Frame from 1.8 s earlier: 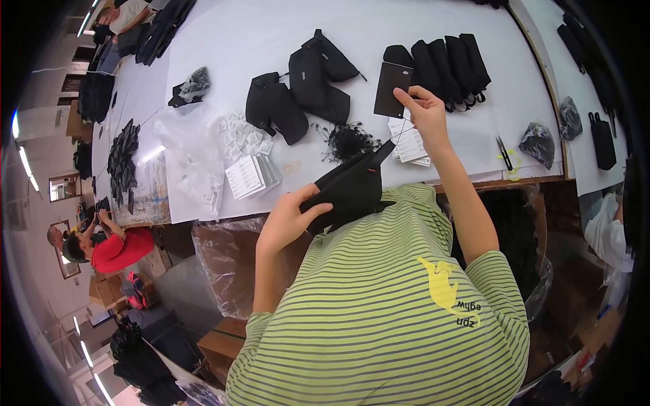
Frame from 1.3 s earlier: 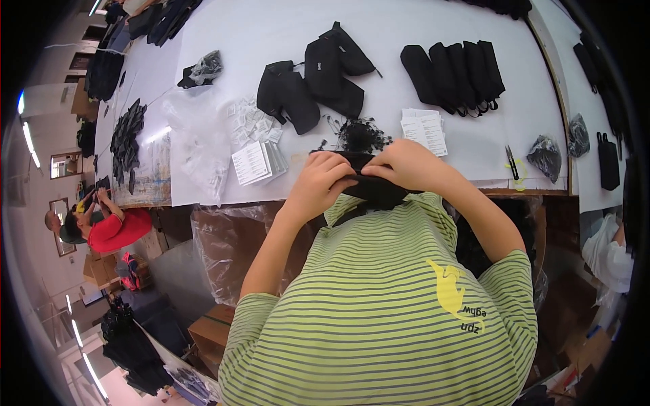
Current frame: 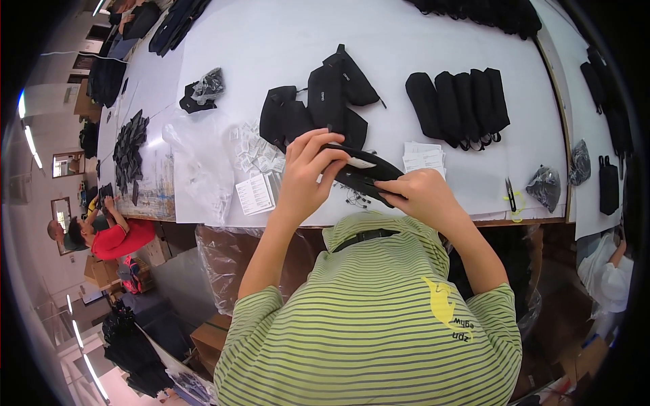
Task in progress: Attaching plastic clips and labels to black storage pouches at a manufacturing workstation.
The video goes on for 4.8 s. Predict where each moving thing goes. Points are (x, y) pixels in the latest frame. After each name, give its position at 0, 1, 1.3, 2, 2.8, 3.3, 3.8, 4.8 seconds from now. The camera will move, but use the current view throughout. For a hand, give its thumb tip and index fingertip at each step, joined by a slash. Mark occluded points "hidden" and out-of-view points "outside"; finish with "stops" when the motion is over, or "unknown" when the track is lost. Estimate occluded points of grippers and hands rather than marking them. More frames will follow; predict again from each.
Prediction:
black zippered pouch: (364, 173) (375, 210) (375, 215) (322, 199) (383, 175) (483, 98) (509, 104) (511, 122)
black plastic string clip: hidden hidden hidden hidden hidden hidden (347, 201) (363, 204)
left hand: (343, 164)/(342, 154) (377, 196)/(375, 175) (378, 188)/(378, 175) (303, 166)/(326, 165) (336, 175)/(334, 162) (355, 162)/(351, 154) (344, 200)/(338, 200) (363, 208)/(362, 204)
right hand: (390, 195)/(381, 185) (404, 158)/(390, 149) (405, 164)/(412, 156) (360, 251)/(365, 245) (409, 186)/(414, 170) (504, 121)/(503, 116) (515, 124)/(516, 131) (363, 206)/(369, 213)

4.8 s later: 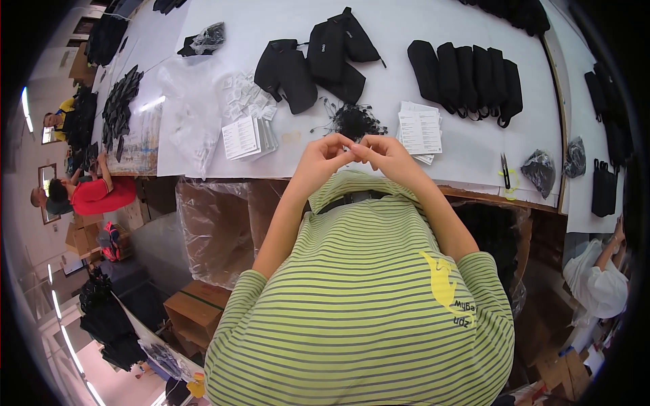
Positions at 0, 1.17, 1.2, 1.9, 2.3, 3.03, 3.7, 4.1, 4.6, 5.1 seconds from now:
black zippered pouch: (326, 53) (326, 53) (326, 53) (326, 53) (326, 53) (326, 53) (326, 53) (326, 53) (326, 53) (327, 36)
black hang tag: hidden hidden hidden hidden (224, 139) (346, 147) (345, 148) (351, 168) (365, 132) (398, 114)
black plastic string clip: (354, 148) (364, 151) (363, 149) (359, 150) (383, 130) (366, 138) (367, 137) (364, 147) (371, 124) (400, 118)
left hand: (355, 152)/(354, 149) (356, 153)/(353, 150) (361, 153)/(358, 149) (230, 138)/(211, 136) (238, 141)/(228, 142) (356, 147)/(349, 145) (357, 151)/(353, 145) (343, 139)/(354, 147) (362, 119)/(363, 122) (337, 41)/(325, 23)
right hand: (355, 149)/(361, 160) (372, 148)/(374, 151) (364, 148)/(365, 151) (367, 147)/(363, 149) (392, 125)/(388, 132) (368, 146)/(372, 145) (369, 142)/(371, 143) (369, 151)/(373, 147) (375, 129)/(377, 132) (400, 125)/(402, 127)

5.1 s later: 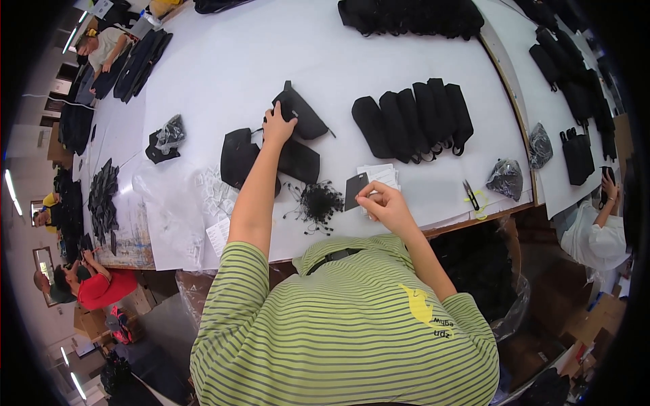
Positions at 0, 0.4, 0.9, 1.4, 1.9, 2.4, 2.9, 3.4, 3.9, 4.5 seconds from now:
black zippered pouch: (281, 114) (279, 156) (314, 202) (316, 214) (326, 232) (335, 251) (338, 260) (338, 260) (343, 249) (350, 215)
black hang tag: (355, 191) (354, 204) (353, 218) (351, 234) (348, 251) (353, 250) (355, 251) (355, 250) (348, 254) (362, 232)
black plastic string clip: (359, 194) (356, 205) (334, 217) (320, 233) (337, 242) (332, 238) (342, 231) (341, 231) (340, 237) (365, 207)
left hand: (291, 116)/(277, 100) (311, 139)/(306, 132) (318, 215)/(308, 211) (315, 234)/(313, 231) (329, 244)/(329, 242) (326, 241)/(331, 242) (335, 238)/(336, 235) (333, 235)/(335, 232) (336, 236)/(329, 231) (352, 234)/(348, 212)
right hand: (359, 201)/(362, 201) (358, 209)/(360, 210) (341, 220)/(342, 217) (330, 239)/(332, 233) (347, 239)/(350, 230) (345, 235)/(349, 229) (347, 227)/(345, 232) (345, 225)/(342, 227) (344, 235)/(340, 235) (379, 198)/(371, 209)

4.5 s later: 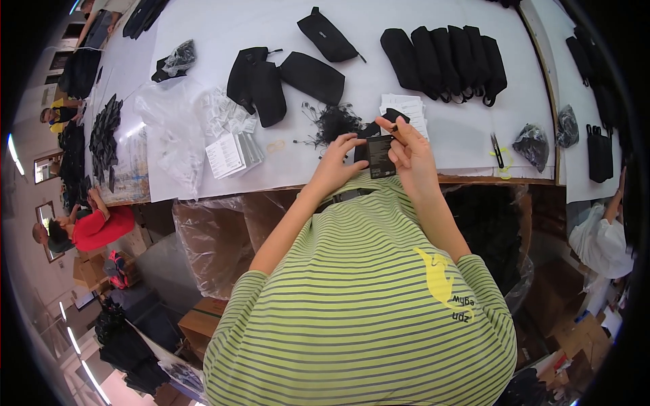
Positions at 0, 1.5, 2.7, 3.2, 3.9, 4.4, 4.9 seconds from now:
black zippered pouch: (366, 142) (334, 146) (332, 190) (344, 200) (339, 165) (359, 174) (346, 161)
black hang tag: (381, 156) hidden (419, 175) (442, 92) (410, 82) hidden hidden
black plastic string clip: (387, 127) hidden (385, 153) (408, 134) (411, 128) hidden hidden
left hand: (366, 165)/(363, 141) (338, 171)/(348, 157) (312, 191)/(319, 176) (331, 210)/(335, 201) (327, 179)/(321, 167) (348, 176)/(347, 166) (250, 131)/(245, 125)
right hand: (404, 119)/(394, 130) (377, 161)/(374, 149) (415, 169)/(403, 150) (450, 101)/(434, 107) (413, 92)/(411, 107) (371, 169)/(381, 169) (375, 179)/(384, 171)

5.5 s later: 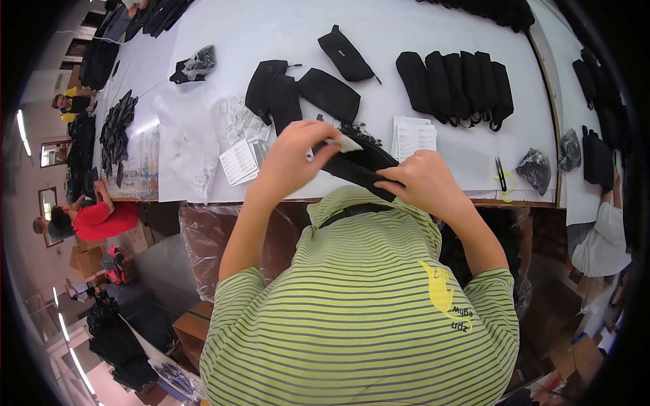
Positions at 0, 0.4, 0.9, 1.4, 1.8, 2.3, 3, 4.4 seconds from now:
black zippered pouch: (360, 165) (325, 151) (334, 154) (371, 181) (357, 180) (321, 144) (346, 149) (372, 156)
left hand: (335, 149)/(336, 131) (327, 159)/(318, 135) (342, 148)/(339, 133) (372, 174)/(367, 159) (356, 154)/(363, 149) (319, 132)/(328, 128) (355, 153)/(346, 139) (314, 141)/(319, 143)
right hand: (382, 185)/(388, 178) (369, 179)/(369, 161) (379, 167)/(381, 165) (401, 115)/(391, 107) (383, 141)/(388, 139) (377, 166)/(377, 145) (405, 106)/(411, 79) (407, 153)/(394, 139)

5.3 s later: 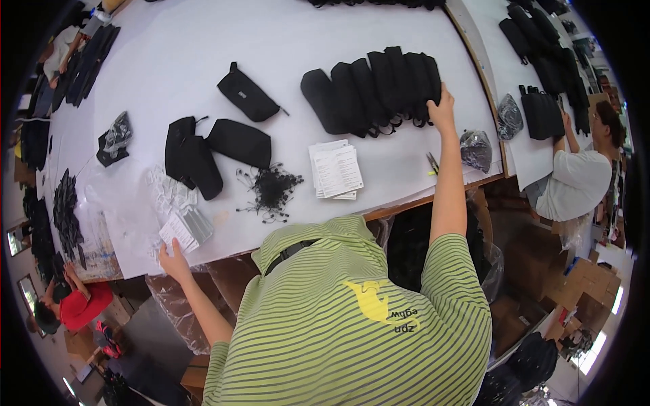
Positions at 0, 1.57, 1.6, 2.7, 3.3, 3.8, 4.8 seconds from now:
black zippered pouch: (203, 167) (203, 167) (203, 167) (203, 167) (203, 167) (206, 168) (236, 228)
black hang tag: (175, 235) (236, 250) (237, 248) (253, 255) (265, 239) (245, 201) hidden
black plastic string clip: hidden (244, 233) (243, 233) (249, 232) (246, 221) (252, 193) (258, 245)
left hand: (174, 239)/(163, 243) (241, 245)/(232, 246) (241, 243)/(234, 245) (243, 242)/(242, 244) (240, 221)/(242, 219) (194, 137)/(182, 140) (253, 251)/(248, 246)
right hand: (430, 101)/(444, 81) (247, 232)/(250, 228) (248, 237)/(251, 233) (256, 231)/(258, 226) (253, 227)/(256, 227) (255, 203)/(260, 202) (261, 250)/(257, 243)

